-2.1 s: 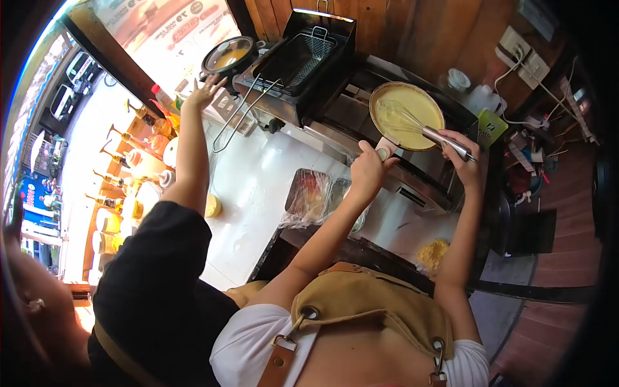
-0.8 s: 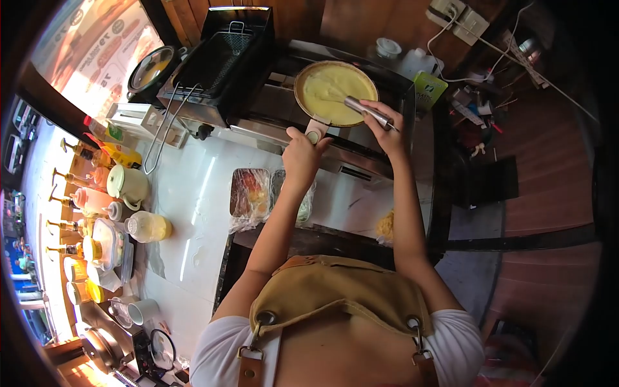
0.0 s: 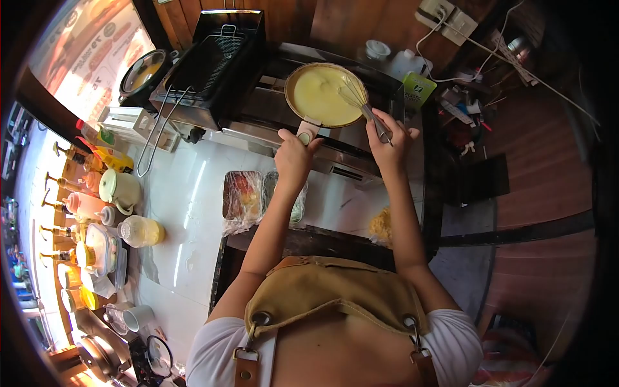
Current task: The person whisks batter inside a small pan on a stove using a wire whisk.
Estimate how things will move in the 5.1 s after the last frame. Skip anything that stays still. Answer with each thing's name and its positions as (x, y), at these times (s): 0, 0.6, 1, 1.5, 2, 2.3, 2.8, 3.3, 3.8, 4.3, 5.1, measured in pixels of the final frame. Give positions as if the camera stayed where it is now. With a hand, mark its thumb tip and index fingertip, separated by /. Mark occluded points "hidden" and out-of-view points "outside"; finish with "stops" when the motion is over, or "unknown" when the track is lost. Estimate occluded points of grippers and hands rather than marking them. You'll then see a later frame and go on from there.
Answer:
metal wire whisk: (367, 110) (350, 95) (339, 103) (345, 90) (347, 120) (357, 105) (359, 105) (362, 108) (351, 98) (345, 108) (352, 116)
small pan with a pale pink handle: (326, 95) (326, 94) (326, 94) (324, 94) (319, 96) (315, 100) (316, 99) (325, 94) stops
right hand: (370, 120)/(374, 111) (358, 104)/(361, 95) (355, 112)/(353, 102) (351, 101)/(352, 91) (360, 122)/(359, 113) (367, 106)/(368, 99) (370, 105)/(370, 99) (367, 117)/(372, 109) (354, 110)/(359, 100) (353, 115)/(357, 108) (359, 123)/(361, 113)

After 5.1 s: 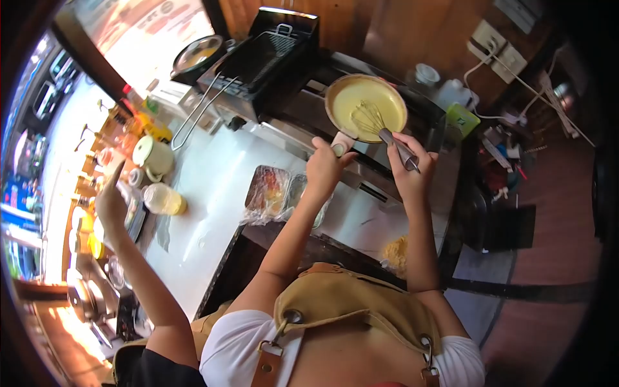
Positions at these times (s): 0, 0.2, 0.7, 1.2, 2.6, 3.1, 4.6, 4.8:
metal wire whisk: (385, 135) (388, 123) (393, 137) (391, 140) (378, 145) (374, 142) (387, 135) (371, 125)
small pan with a pale pink handle: (366, 108) (368, 110) (375, 113) (375, 114) (371, 114) (372, 113) stops
right hand: (390, 143)/(394, 134) (390, 136)/(395, 125) (397, 148)/(401, 139) (394, 149)/(400, 140) (383, 155)/(389, 147) (377, 150)/(382, 142) (383, 150)/(390, 144) (371, 139)/(377, 133)

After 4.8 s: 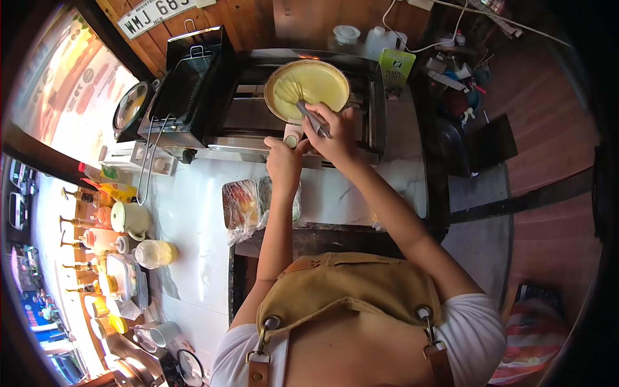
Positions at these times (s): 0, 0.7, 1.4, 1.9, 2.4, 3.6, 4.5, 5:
metal wire whisk: (302, 105) (324, 98) (325, 115) (317, 111) (316, 103) (310, 93) (301, 94) (339, 88)
right hand: (307, 118)/(310, 110) (325, 111)/(329, 103) (330, 128)/(334, 117) (324, 125)/(325, 115) (318, 116)/(323, 106) (310, 105)/(316, 100) (302, 104)/(308, 97) (342, 94)/(347, 90)

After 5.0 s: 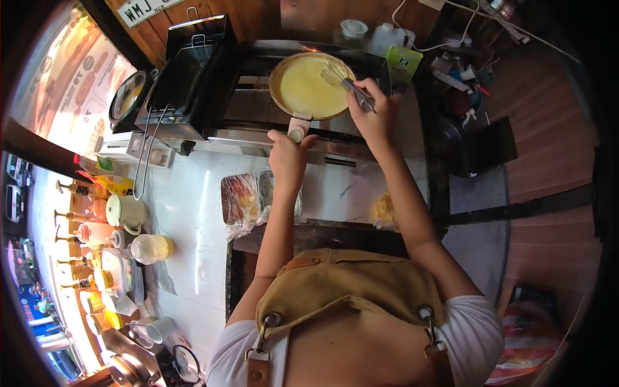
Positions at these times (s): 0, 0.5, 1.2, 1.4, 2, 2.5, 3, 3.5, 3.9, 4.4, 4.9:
metal wire whisk: (348, 84) (323, 82) (324, 80) (316, 85) (318, 86) (345, 89) (335, 91) (319, 108) (312, 105) (317, 109) (308, 106)
right hand: (352, 90)/(357, 86) (334, 92)/(334, 82) (323, 92)/(324, 81) (319, 100)/(319, 85) (325, 102)/(324, 89) (344, 103)/(346, 95) (335, 101)/(335, 94) (326, 111)/(327, 104) (317, 116)/(317, 107) (310, 122)/(313, 116) (314, 122)/(314, 115)

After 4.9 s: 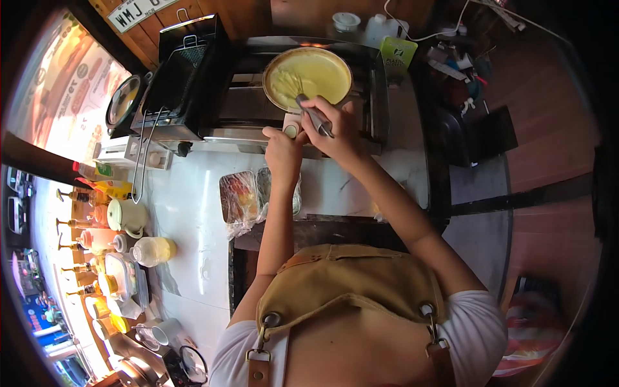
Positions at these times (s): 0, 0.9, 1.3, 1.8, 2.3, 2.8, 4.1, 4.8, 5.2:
metal wire whisk: (302, 101) (316, 95) (310, 111) (312, 108) (324, 113) (324, 115) (353, 67) (353, 62) (351, 54)
right hand: (307, 117)/(307, 110) (318, 118)/(321, 102) (319, 154)/(309, 121) (305, 129)/(292, 112) (261, 129)/(263, 123) (323, 134)/(331, 123) (390, 58)/(394, 60) (384, 49)/(392, 50) (378, 36)/(387, 37)

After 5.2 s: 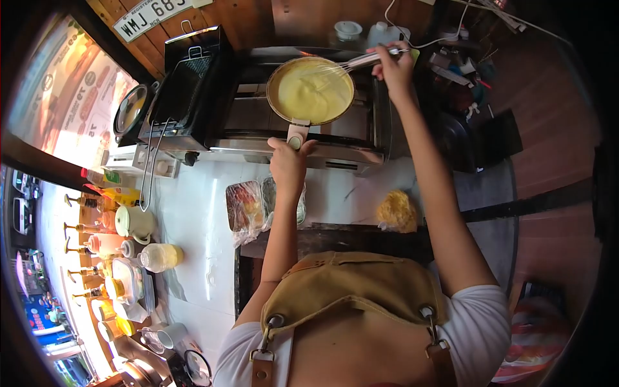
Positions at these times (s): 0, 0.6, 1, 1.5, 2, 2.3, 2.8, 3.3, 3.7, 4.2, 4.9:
metal wire whisk: (352, 65) (325, 79) (328, 75) (341, 81) (329, 98) (341, 107) (325, 85) (324, 100) (327, 92) (332, 94) (316, 97)
right hand: (378, 45)/(387, 46) (338, 69)/(345, 68) (332, 76)/(340, 72) (339, 81)/(353, 84) (337, 100)/(349, 104) (346, 104)/(359, 109) (322, 92)/(333, 93) (329, 103)/(344, 108) (332, 95)/(344, 99) (330, 94)/(344, 99) (320, 100)/(333, 105)

